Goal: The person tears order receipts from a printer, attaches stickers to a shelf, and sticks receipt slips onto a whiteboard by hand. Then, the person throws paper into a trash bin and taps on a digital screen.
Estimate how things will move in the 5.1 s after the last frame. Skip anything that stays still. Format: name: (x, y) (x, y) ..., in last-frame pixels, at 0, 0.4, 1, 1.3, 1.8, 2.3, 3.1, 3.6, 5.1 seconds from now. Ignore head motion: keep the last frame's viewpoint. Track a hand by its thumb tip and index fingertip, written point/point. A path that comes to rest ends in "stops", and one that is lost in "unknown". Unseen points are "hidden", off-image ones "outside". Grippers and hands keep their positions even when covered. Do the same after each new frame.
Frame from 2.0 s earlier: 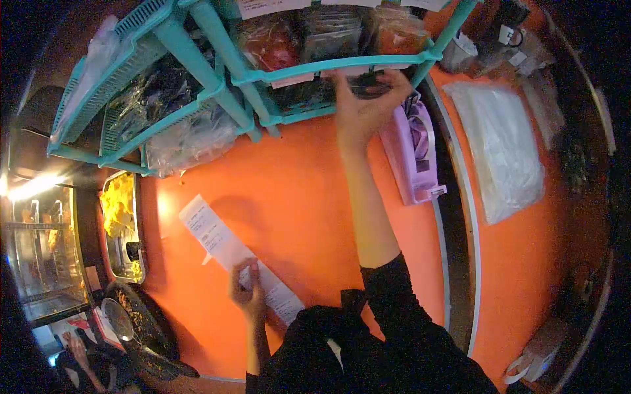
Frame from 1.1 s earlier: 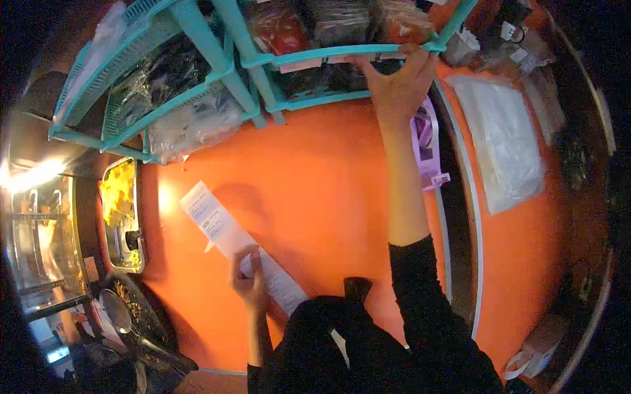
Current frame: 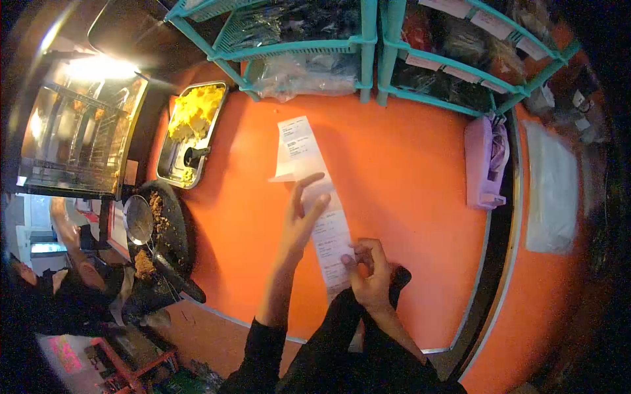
long white strip of printed labels: (317, 202) (322, 203) (333, 179) (327, 187) (325, 183) (325, 181) (326, 179) (326, 180) outside
white printed label sticker: hidden hidden (345, 237) (451, 166) (543, 63) (541, 56) (534, 50) stops
left hand: (328, 199)/(320, 180) (343, 227)/(330, 189) (340, 218)/(339, 200) (339, 214)/(340, 208) (341, 215)/(340, 214) (338, 215)/(339, 213) (340, 216)/(339, 214) (340, 215)/(339, 214) outside/(460, 305)
right hand: (343, 257)/(354, 247) (348, 240)/(352, 224) (351, 254)/(348, 247) (452, 179)/(463, 170) (530, 57)/(544, 67) (527, 49)/(544, 60) (527, 45)/(568, 77) (515, 44)/(567, 75) outside/(466, 378)

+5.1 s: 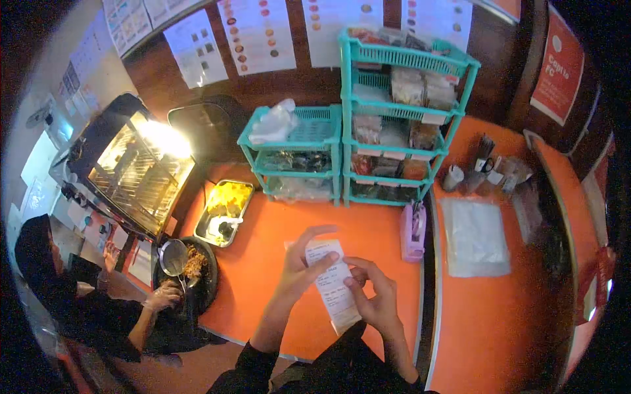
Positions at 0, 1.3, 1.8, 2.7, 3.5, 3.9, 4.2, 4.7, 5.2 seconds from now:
long white strip of printed labels: (331, 281) (325, 248) (330, 246) (324, 243) (321, 249) (298, 270) (272, 290) outside hidden
left hand: (338, 257)/(334, 231) (318, 232)/(315, 224) (325, 231)/(322, 223) (316, 228)/(313, 222) (314, 225)/(314, 217) (290, 241)/(292, 233) (263, 269)/(264, 260) outside unknown
right hand: (346, 281)/(350, 260) (432, 121)/(444, 120) (432, 118)/(444, 119) (446, 120)/(470, 130) (409, 173)/(421, 170) (329, 283)/(336, 266) (294, 315)/(300, 294) outside unknown

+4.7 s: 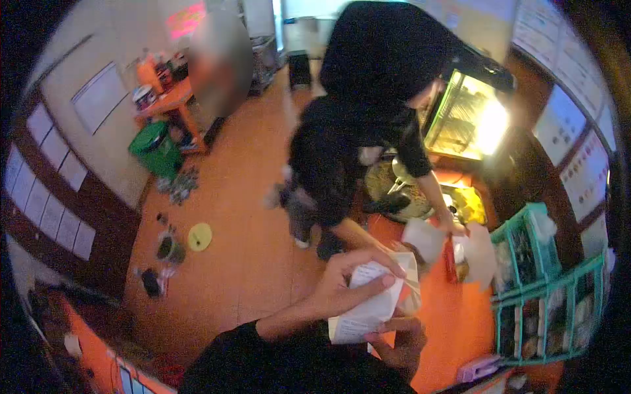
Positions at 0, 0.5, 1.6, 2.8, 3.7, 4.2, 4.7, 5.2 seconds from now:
long white strip of printed labels: (373, 300) (165, 225) (188, 96) (259, 44) (264, 35) (240, 26) (239, 24) (254, 21)
white printed label sticker: hidden hidden hidden hidden (271, 26) (253, 19) (241, 10) outside
left hand: (389, 279)/(394, 273) (157, 197)/(160, 194) (183, 91)/(182, 90) (260, 43)/(261, 43) (259, 34)/(258, 34) (240, 24)/(236, 24) (241, 25)/(236, 24) (253, 19)/(252, 18)
right hand: (360, 335)/(380, 324) (177, 228)/(179, 215) (196, 97)/(197, 92) (261, 41)/(262, 40) (272, 25)/(272, 25) (255, 22)/(256, 21) (238, 17)/(242, 12) (228, 5)/(232, 0)

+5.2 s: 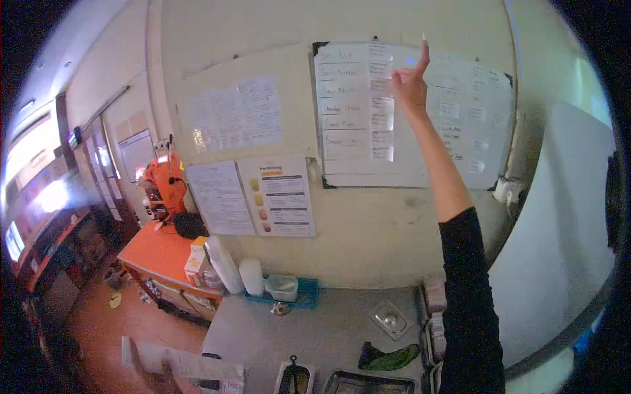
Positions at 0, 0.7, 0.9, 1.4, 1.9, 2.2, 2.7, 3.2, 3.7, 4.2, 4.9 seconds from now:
long white strip of printed labels: (177, 362) (105, 379) (106, 376) (115, 379) (108, 379) (119, 348) (199, 283) (336, 278) (301, 262) (262, 286) (281, 293)
white printed label sticker: (424, 36) (399, 16) (402, 23) (399, 28) (401, 23) (401, 25) (425, 29) (343, 200) (386, 51) (383, 52) (381, 52)
white printed label sticker: (380, 50) (380, 50) (381, 52) (379, 52) (380, 51) (379, 51) (394, 55) (317, 251) (274, 289) (252, 314) (263, 328)
left hand: (159, 354)/(131, 340) (142, 343)/(113, 330) (143, 339)/(114, 326) (145, 336)/(114, 321) (148, 331)/(116, 315) (149, 314)/(121, 294) (192, 275)/(183, 256) (291, 216)/(326, 195) (252, 256)/(273, 226) (232, 287)/(244, 254) (245, 311)/(253, 257)
right hand: (392, 74)/(426, 47) (391, 52)/(410, 19) (391, 53)/(411, 26) (387, 49)/(410, 29) (381, 51)/(406, 28) (379, 52)/(401, 32) (405, 59)/(429, 42) (316, 256)/(344, 177) (378, 52)/(392, 46) (373, 50)/(390, 46) (394, 80)/(407, 77)

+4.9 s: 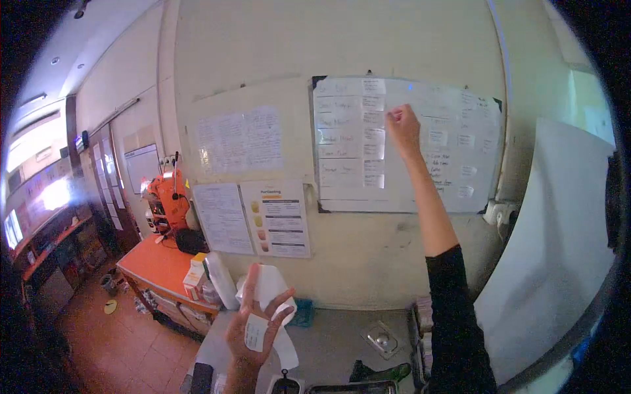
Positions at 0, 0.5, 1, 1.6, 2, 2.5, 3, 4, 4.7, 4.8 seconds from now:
long white strip of printed labels: (273, 300) (263, 312) (256, 316) (251, 301) (269, 301) (294, 303) (323, 306) (321, 313) (300, 323) (299, 323)
white printed label sticker: (255, 333) (243, 345) (239, 342) (242, 327) (267, 340) hidden hidden hidden hidden hidden
white printed label sticker: (373, 102) (372, 103) (371, 102) (325, 229) (273, 331) hidden hidden hidden hidden hidden
white printed label sticker: hidden hidden hidden hidden hidden hidden (322, 290) (384, 221) (330, 98) (336, 101)
left hand: (241, 312)/(251, 269) (239, 327)/(237, 283) (236, 325)/(232, 286) (218, 299)/(239, 270) (234, 308)/(260, 275) (285, 298)/(280, 276) (310, 283)/(309, 272) (301, 292)/(301, 283) (294, 305)/(295, 297) (293, 305)/(295, 298)
right hand: (385, 113)/(397, 109) (377, 102)/(387, 105) (378, 103)/(379, 109) (339, 213)/(338, 204) (280, 321)/(300, 298) (310, 308)/(315, 281) (330, 294)/(334, 276) (367, 248)/(376, 227) (369, 118)/(337, 101) (368, 117)/(337, 102)

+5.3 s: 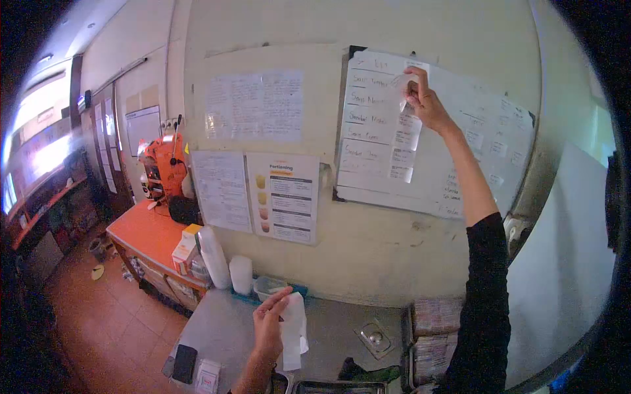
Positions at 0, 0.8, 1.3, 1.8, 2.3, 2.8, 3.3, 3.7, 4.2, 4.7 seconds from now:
long white strip of printed labels: (293, 325) (289, 328) (303, 329) (293, 331) (301, 300) (296, 294) (292, 313) (288, 306) (285, 310) (310, 320)
white printed label sticker: hidden hidden hidden hidden hidden (281, 312) (271, 323) (268, 320) (263, 323) (279, 347)
white printed label sticker: (400, 80) (417, 72) (404, 71) (434, 80) (442, 110) (308, 297) (419, 109) (415, 106) (415, 106) (423, 114)
white printed label sticker: (410, 102) (410, 102) (407, 105) (412, 109) (402, 163) (291, 305) hidden hidden hidden hidden
left hand: (286, 302)/(289, 292) (284, 307)/(286, 295) (299, 303)/(301, 293) (284, 306)/(286, 296) (284, 281)/(289, 263) (268, 286)/(281, 262) (262, 301)/(272, 277) (258, 298)/(269, 276) (252, 301)/(262, 277) (265, 308)/(293, 286)
right hand: (409, 98)/(405, 73) (414, 98)/(425, 69) (399, 99)/(420, 72) (418, 107)/(442, 83) (398, 169)/(442, 130) (334, 324)/(320, 284) (414, 105)/(426, 104) (412, 101)/(425, 101) (417, 99)/(435, 94) (363, 267)/(374, 236)

